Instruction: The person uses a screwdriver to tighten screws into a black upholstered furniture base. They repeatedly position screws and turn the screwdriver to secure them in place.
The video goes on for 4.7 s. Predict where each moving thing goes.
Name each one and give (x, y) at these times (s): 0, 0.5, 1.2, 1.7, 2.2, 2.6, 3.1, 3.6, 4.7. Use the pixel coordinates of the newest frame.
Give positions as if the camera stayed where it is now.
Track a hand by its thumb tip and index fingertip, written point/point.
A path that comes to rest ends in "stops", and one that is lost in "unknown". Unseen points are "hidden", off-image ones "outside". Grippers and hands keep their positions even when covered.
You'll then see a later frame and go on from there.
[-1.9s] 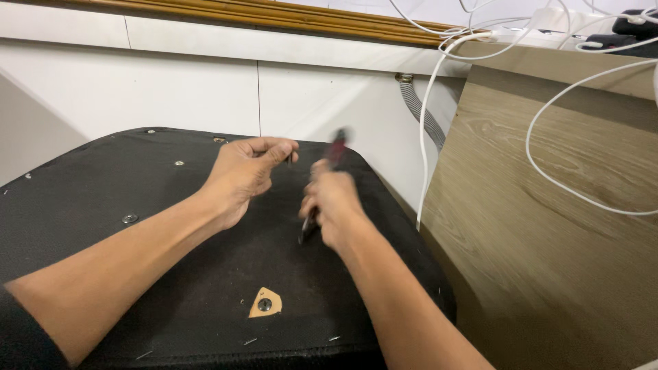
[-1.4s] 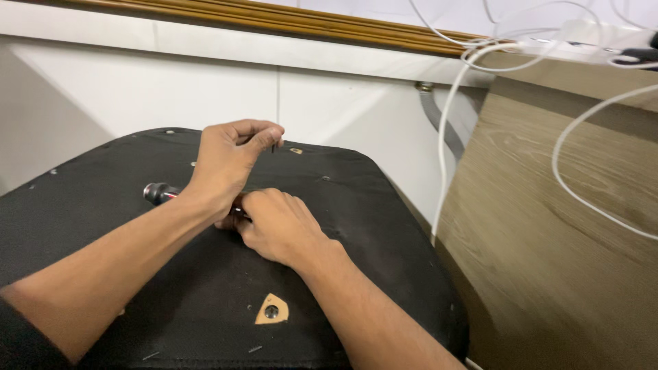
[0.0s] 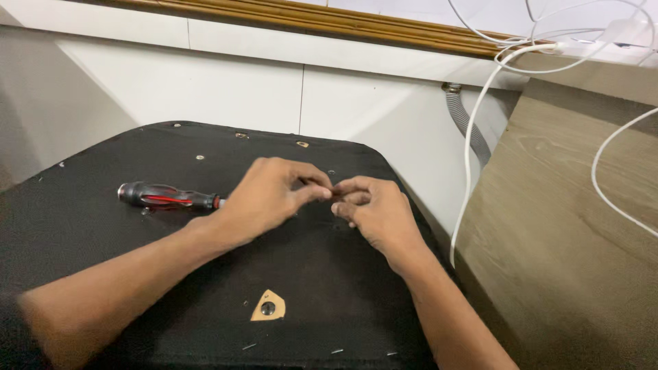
dark metal screw: (334, 195) (336, 207) (341, 210) (340, 213) (338, 217) (337, 220) (336, 218) (335, 216) hidden
left hand: (326, 195)/(330, 183) (333, 198)/(335, 195) (334, 206)/(337, 204) (330, 217)/(344, 203) (322, 227)/(344, 205) (322, 218)/(344, 209) (323, 213)/(343, 201) (319, 211)/(337, 196) (323, 205)/(337, 192)
right hand: (334, 208)/(335, 198) (332, 221)/(345, 221) (333, 220)/(355, 228) (329, 224)/(355, 222) (333, 225)/(344, 224) (342, 222)/(349, 225) (334, 228)/(353, 227) (331, 220)/(342, 214) (328, 226)/(352, 224)

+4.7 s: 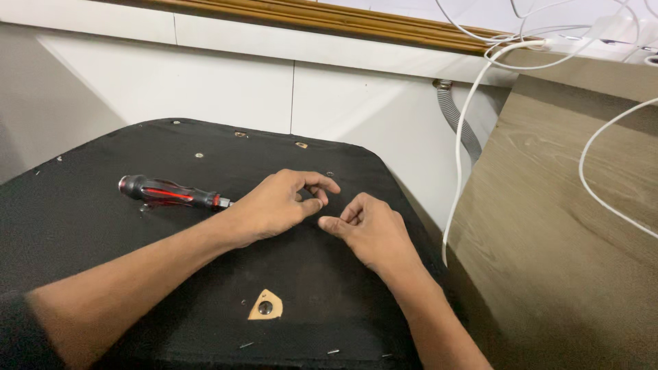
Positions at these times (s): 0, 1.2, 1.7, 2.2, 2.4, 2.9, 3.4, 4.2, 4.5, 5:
right hand: (325, 226)/(348, 223) (329, 223)/(346, 222) (329, 222)/(340, 215) (327, 228)/(345, 214) (329, 225)/(346, 222) (323, 222)/(334, 213) (325, 228)/(346, 226) (325, 223)/(337, 215) (329, 221)/(336, 214) (327, 227)/(345, 214)

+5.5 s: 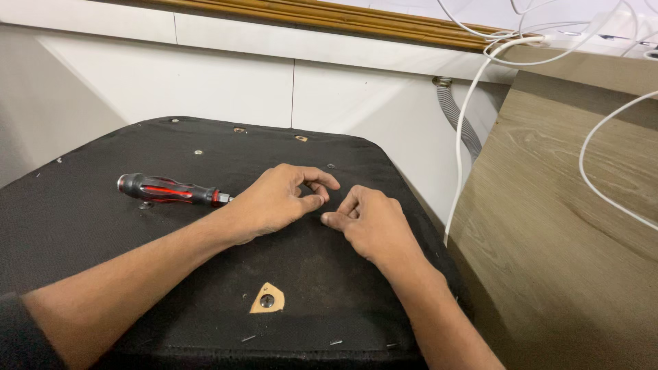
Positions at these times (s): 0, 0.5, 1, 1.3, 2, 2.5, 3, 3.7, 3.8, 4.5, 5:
left hand: (319, 202)/(330, 191) (322, 205)/(333, 194) (324, 205)/(333, 194) (324, 205)/(335, 195) (324, 207)/(332, 196) (322, 202)/(335, 188) (324, 201)/(334, 191) (328, 201)/(338, 192) (324, 202)/(336, 193) (331, 205)/(343, 196) (334, 203)/(341, 197)

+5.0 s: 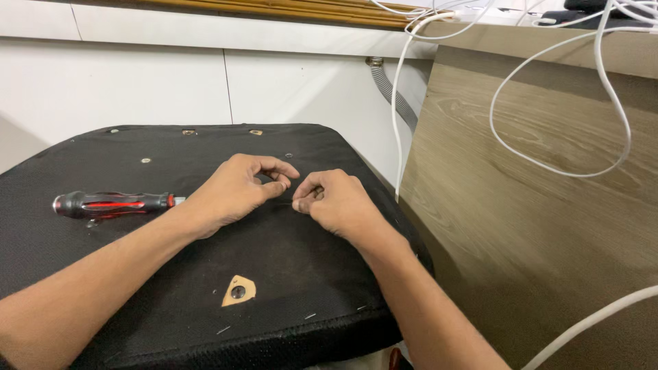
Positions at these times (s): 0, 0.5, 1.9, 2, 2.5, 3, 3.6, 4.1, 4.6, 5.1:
red and black screwdriver: (156, 202) (156, 202) (316, 111) (311, 112) (307, 117) (287, 118) (290, 117) (300, 119) (306, 118) (295, 119)
left hand: (286, 185)/(293, 179) (286, 172)/(293, 170) (284, 184)/(290, 184) (283, 189)/(289, 185) (300, 202)/(293, 194) (282, 200)/(296, 200) (294, 196)/(306, 197) (298, 199)/(306, 202) (301, 203)/(290, 210) (300, 199)/(297, 205)
right hand: (295, 207)/(301, 203) (297, 210)/(302, 204) (309, 156)/(299, 152) (304, 156)/(295, 152) (295, 163)/(294, 161) (288, 159)/(280, 161) (289, 155)/(283, 155) (291, 155)/(289, 159) stops

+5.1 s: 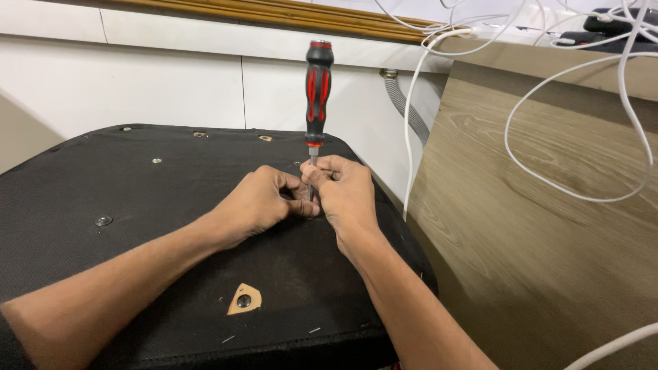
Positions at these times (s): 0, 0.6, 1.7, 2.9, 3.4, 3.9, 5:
left hand: (314, 208)/(311, 215) (314, 209)/(313, 213) (315, 207)/(315, 213) (309, 204)/(306, 213) (307, 201)/(312, 206) (310, 201)/(312, 209) (296, 203)/(294, 216)
right hand: (306, 167)/(305, 169) (306, 168)/(302, 171) (316, 167)/(307, 173) (300, 129)/(290, 138) (302, 121)/(295, 117) (303, 110)/(286, 111) (302, 121)/(297, 124)

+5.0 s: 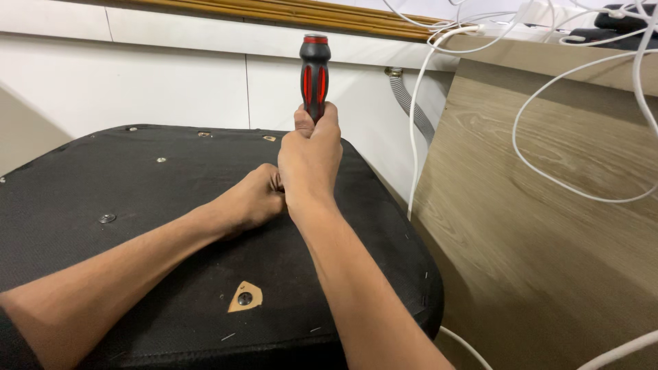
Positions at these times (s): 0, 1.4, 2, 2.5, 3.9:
red and black screwdriver: (313, 125) (294, 174) (253, 108) (213, 119) (205, 114)
dark metal screw: (108, 218) (108, 218) (108, 218) (108, 218) (218, 212)
left hand: (297, 200)/(296, 212) (239, 170)/(235, 169) (225, 176)/(220, 170) (200, 172)/(204, 174) (195, 188)/(206, 187)
right hand: (302, 116)/(297, 120) (274, 178)/(289, 172) (239, 107)/(233, 115) (207, 109)/(190, 115) (205, 115)/(189, 104)

